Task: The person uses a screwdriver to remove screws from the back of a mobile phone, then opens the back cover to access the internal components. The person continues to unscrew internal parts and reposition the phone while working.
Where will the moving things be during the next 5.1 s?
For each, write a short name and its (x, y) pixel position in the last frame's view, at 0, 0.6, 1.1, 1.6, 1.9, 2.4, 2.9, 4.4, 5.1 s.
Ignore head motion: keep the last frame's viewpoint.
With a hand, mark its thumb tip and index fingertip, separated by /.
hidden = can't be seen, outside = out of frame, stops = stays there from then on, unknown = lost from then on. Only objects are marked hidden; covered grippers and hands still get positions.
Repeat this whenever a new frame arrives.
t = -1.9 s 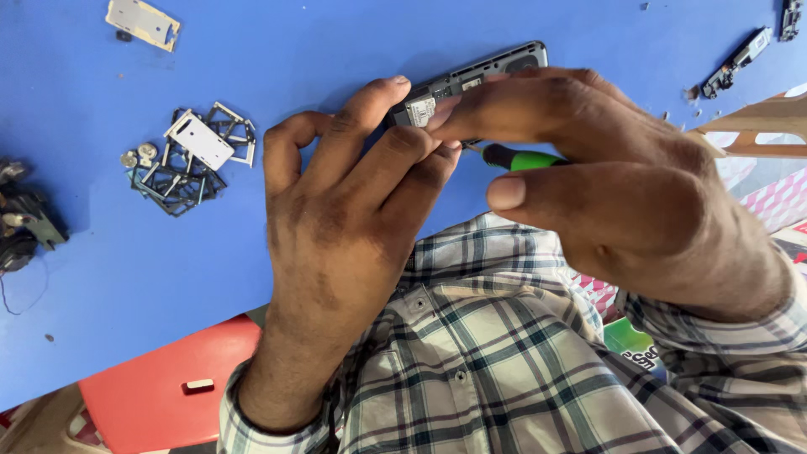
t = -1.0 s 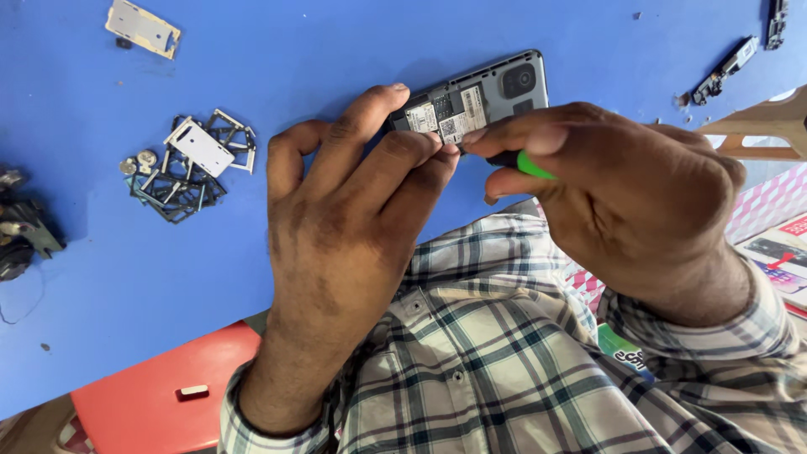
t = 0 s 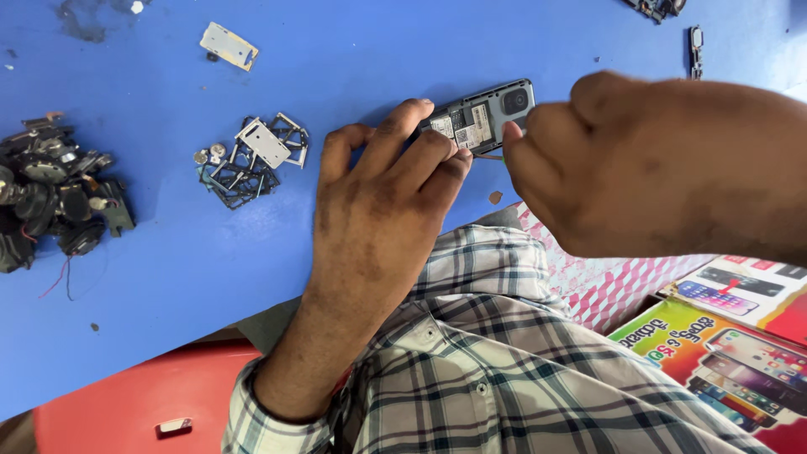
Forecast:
dark gray keypad mobile phone: (467, 126) (469, 126) (467, 123) (467, 117) (467, 121) (474, 121) (488, 119) (495, 157) (506, 171)
green and black screwdriver: (501, 159) (496, 156) (500, 152) (504, 148) (496, 152) (499, 156) (609, 135) (587, 141) (613, 143)
left hand: (455, 175)/(458, 156) (459, 178)/(456, 160) (458, 173)/(457, 154) (459, 168)/(457, 150) (457, 170)/(457, 151) (465, 173)/(460, 156) (467, 181)/(479, 146) (479, 213)/(464, 157) (464, 210)/(460, 174)
right hand: (576, 170)/(553, 137) (573, 158)/(553, 125) (566, 156)/(563, 138) (589, 164)/(599, 160) (594, 173)/(595, 163) (593, 175)/(588, 142) (621, 170)/(623, 110) (537, 175)/(543, 126) (543, 165)/(547, 125)

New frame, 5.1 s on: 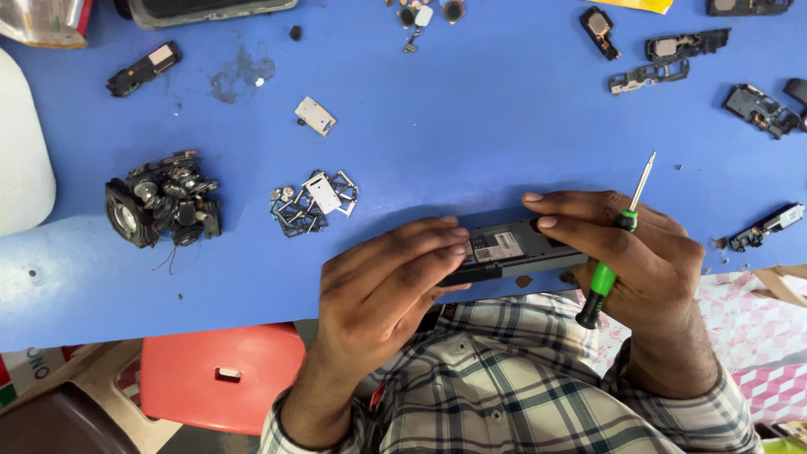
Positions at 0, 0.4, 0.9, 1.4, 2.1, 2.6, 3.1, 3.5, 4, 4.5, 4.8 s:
dark gray keypad mobile phone: (504, 250) (519, 246) (502, 249) (504, 235) (497, 241) (499, 240) (496, 232) (494, 220) (494, 204) (467, 197) (467, 197)
green and black screwdriver: (615, 246) (625, 245) (649, 251) (626, 228) (623, 236) (629, 243) (619, 242) (596, 232) (582, 203) (677, 194) (640, 203)
left hand: (461, 274)/(454, 247) (474, 302)/(456, 238) (458, 270)/(450, 236) (454, 259)/(444, 203) (474, 291)/(446, 202) (490, 291)/(461, 210) (477, 265)/(447, 215) (468, 242)/(439, 216) (460, 231)/(427, 239) (428, 256)/(414, 261) (202, 268)/(175, 265)
right hand: (549, 249)/(552, 217) (551, 245)/(561, 219) (566, 266)/(592, 215) (561, 245)/(571, 177) (550, 287)/(576, 201) (564, 290)/(575, 200) (537, 244)/(566, 199) (532, 232)/(554, 184) (509, 194)/(542, 157) (653, 177)/(630, 128) (658, 196)/(610, 140)

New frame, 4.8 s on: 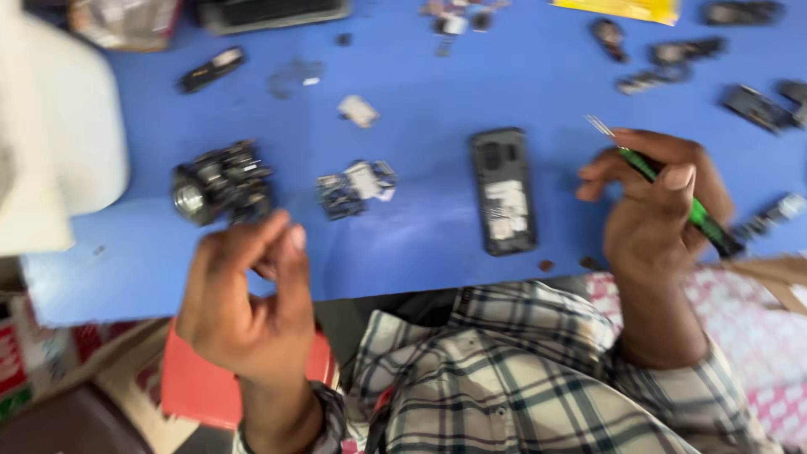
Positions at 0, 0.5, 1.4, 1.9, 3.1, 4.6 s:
green and black screwdriver: (668, 189) (636, 188) (649, 193) (680, 209) (643, 284) (640, 272)
left hand: (294, 222)/(279, 213) (233, 106)/(218, 109) (358, 198)/(343, 208) (482, 248)/(472, 237) (525, 264)/(518, 248) (508, 269)/(508, 255)
right hand: (686, 178)/(640, 138) (610, 179)/(617, 165) (605, 167)/(626, 156) (646, 201)/(741, 157) (697, 274)/(578, 279) (696, 270)/(597, 268)

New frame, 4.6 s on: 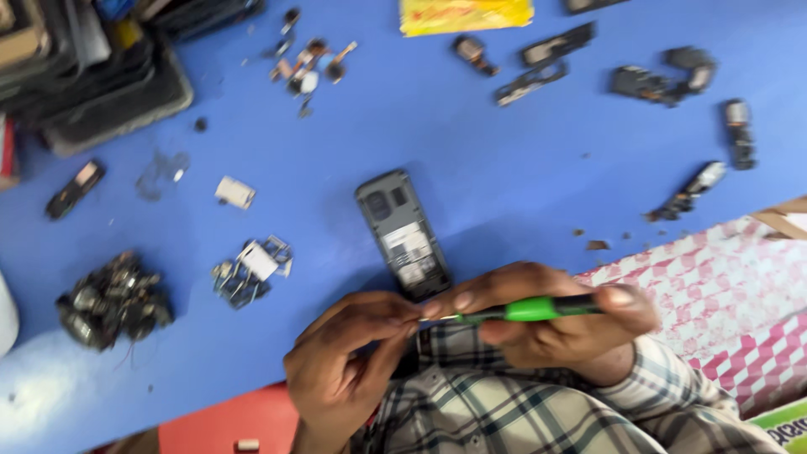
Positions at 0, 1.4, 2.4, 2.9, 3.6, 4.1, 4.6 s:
dark gray keypad mobile phone: (403, 236) (397, 234) (385, 217) (382, 212) (383, 209) (386, 210) (393, 209)
green and black screwdriver: (523, 310) (532, 312) (472, 287) (470, 280) (462, 298) (447, 314) (456, 285)
left hand: (414, 320)/(397, 316) (441, 315)/(430, 291) (461, 305)/(428, 269) (455, 301)/(425, 268) (447, 296)/(419, 266) (417, 282)/(413, 270) (416, 279)/(420, 271)
right hand: (581, 292)/(479, 316) (561, 316)/(498, 308) (465, 282)/(485, 272) (467, 276)/(484, 261) (490, 311)/(441, 291) (444, 342)/(414, 346) (441, 311)/(437, 295)

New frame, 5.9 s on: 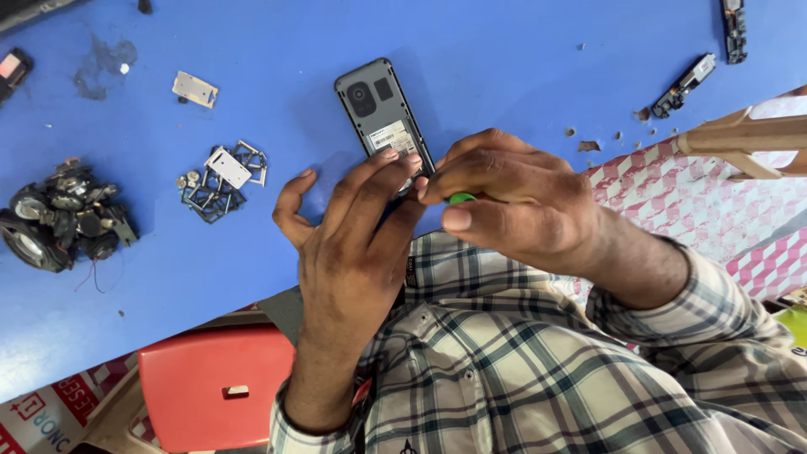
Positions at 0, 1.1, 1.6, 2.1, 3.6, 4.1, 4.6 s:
dark gray keypad mobile phone: (385, 127) (379, 135) (376, 132) (376, 136) (370, 155) (363, 158) (372, 151)
green and black screwdriver: (460, 198) (433, 199) (449, 190) (463, 182) hidden hidden hidden
left hand: (410, 203)/(419, 196) (408, 208)/(411, 194) (403, 207)/(408, 189) (405, 210)/(411, 189) (366, 184)/(308, 110) (373, 185)/(305, 106) (403, 183)/(310, 110)
right hand: (440, 229)/(442, 214) (478, 226)/(504, 215) (505, 221)/(532, 220) (537, 202)/(523, 167) unknown

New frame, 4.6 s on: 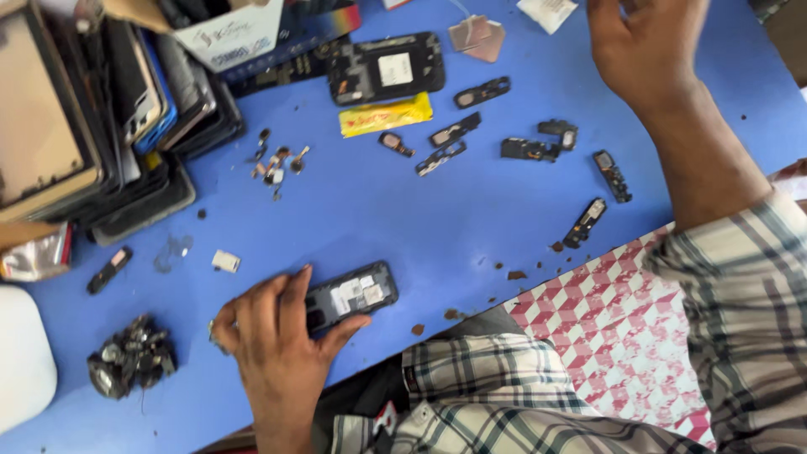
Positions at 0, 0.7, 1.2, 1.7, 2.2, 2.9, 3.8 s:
green and black screwdriver: hidden (476, 237) (459, 253) (445, 251) (446, 250) (448, 258) (370, 283)
left hand: (370, 318)/(301, 276) (358, 318)/(311, 284) (365, 315)/(320, 288) stops

